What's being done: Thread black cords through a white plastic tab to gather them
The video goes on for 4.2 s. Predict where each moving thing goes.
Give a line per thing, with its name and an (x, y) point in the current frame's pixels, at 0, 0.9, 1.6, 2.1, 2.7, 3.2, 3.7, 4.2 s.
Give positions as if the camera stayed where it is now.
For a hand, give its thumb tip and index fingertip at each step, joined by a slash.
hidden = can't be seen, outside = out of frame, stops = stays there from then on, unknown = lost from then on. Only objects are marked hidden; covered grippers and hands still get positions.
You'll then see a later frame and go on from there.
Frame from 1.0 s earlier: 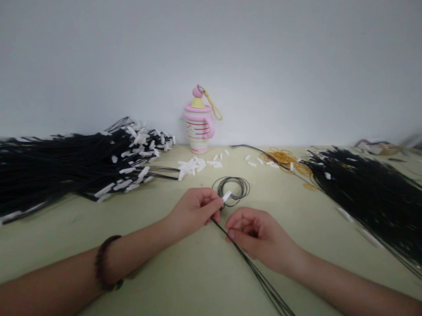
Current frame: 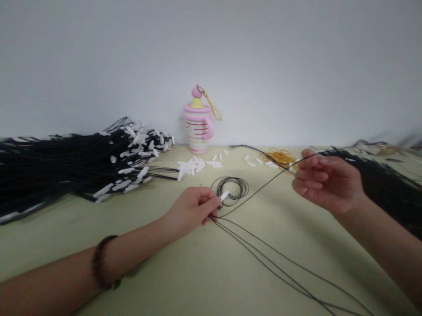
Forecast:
black cord bundle with white plastic tab: (224, 197) (226, 198) (225, 197) (227, 199) (228, 201) (230, 203) stops
left hand: (223, 199)/(218, 210) (224, 200)/(224, 212) (223, 199)/(224, 211) (224, 200)/(224, 212) (226, 204)/(223, 216) (228, 206)/(224, 217) stops
right hand: (306, 158)/(308, 155) (245, 228)/(246, 235) (248, 233)/(253, 241) (247, 229)/(251, 238) (245, 232)/(248, 240) (246, 232)/(252, 243) (244, 231)/(249, 241) (242, 231)/(247, 242)

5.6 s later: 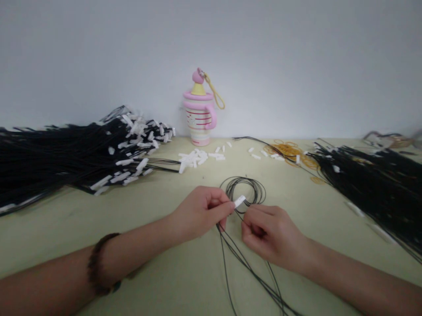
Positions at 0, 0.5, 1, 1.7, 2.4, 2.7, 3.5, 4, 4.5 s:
black cord bundle with white plastic tab: (239, 202) (238, 201) (237, 201) (238, 203) (239, 203) (228, 184) (254, 218) (237, 206) (234, 201)
left hand: (236, 206)/(232, 216) (236, 204)/(231, 214) (235, 203)/(230, 215) (236, 207)/(232, 217) (236, 207)/(233, 218) (226, 186)/(226, 198) (247, 224)/(241, 239) (233, 212)/(229, 224) (234, 204)/(229, 216)
right hand: (250, 228)/(253, 238) (249, 228)/(253, 238) (247, 226)/(251, 234) (247, 227)/(250, 235) (245, 224)/(251, 235) (253, 224)/(247, 225) (262, 184)/(250, 188) (267, 188)/(266, 178) (241, 252)/(247, 267)

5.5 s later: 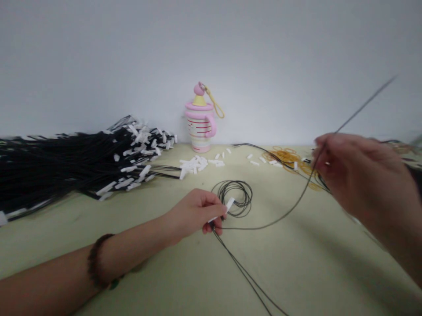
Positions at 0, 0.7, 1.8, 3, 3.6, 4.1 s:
black cord bundle with white plastic tab: (229, 205) (226, 198) (226, 198) (230, 206) (235, 213) (235, 213)
left hand: (228, 209)/(226, 218) (225, 201)/(225, 212) (225, 201)/(225, 213) (229, 209)/(227, 221) (232, 218)/(230, 229) (232, 218)/(230, 229)

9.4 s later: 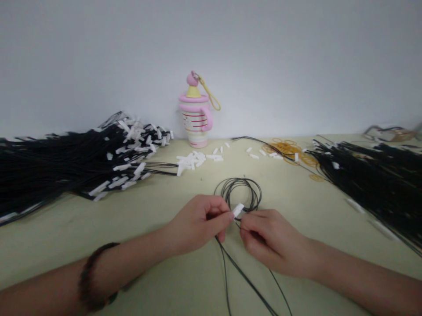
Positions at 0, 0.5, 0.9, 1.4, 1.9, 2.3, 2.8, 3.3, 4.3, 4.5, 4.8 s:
right hand: (247, 236)/(251, 244) (248, 238)/(251, 246) (248, 237)/(252, 245) (245, 234)/(247, 241) (243, 234)/(245, 239) (243, 231)/(244, 237) (242, 233)/(243, 238) (246, 232)/(246, 238) (244, 232)/(247, 239) (244, 233)/(245, 240) (244, 232)/(241, 237)

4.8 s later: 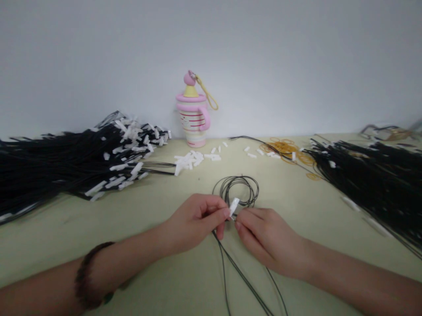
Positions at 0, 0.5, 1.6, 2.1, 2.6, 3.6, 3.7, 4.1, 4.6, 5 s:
black cord bundle with white plastic tab: (233, 206) (234, 207) (234, 206) (234, 208) (236, 210) (245, 253) (246, 256) (228, 204) (225, 199) (222, 196)
left hand: (231, 210)/(229, 226) (230, 212)/(229, 226) (231, 211)/(231, 223) (233, 215)/(230, 229) (234, 218)/(230, 235) (235, 259)/(228, 279) (237, 260)/(229, 280) (227, 208)/(225, 224) (226, 203)/(225, 216) (223, 199)/(222, 211)
right hand: (240, 230)/(238, 235) (242, 229)/(243, 237) (242, 226)/(246, 235) (241, 227)/(240, 233) (240, 231)/(238, 233) (261, 198)/(248, 198) (264, 185)/(249, 187) (248, 221)/(258, 228) (234, 248)/(236, 259) (298, 167)/(283, 167)

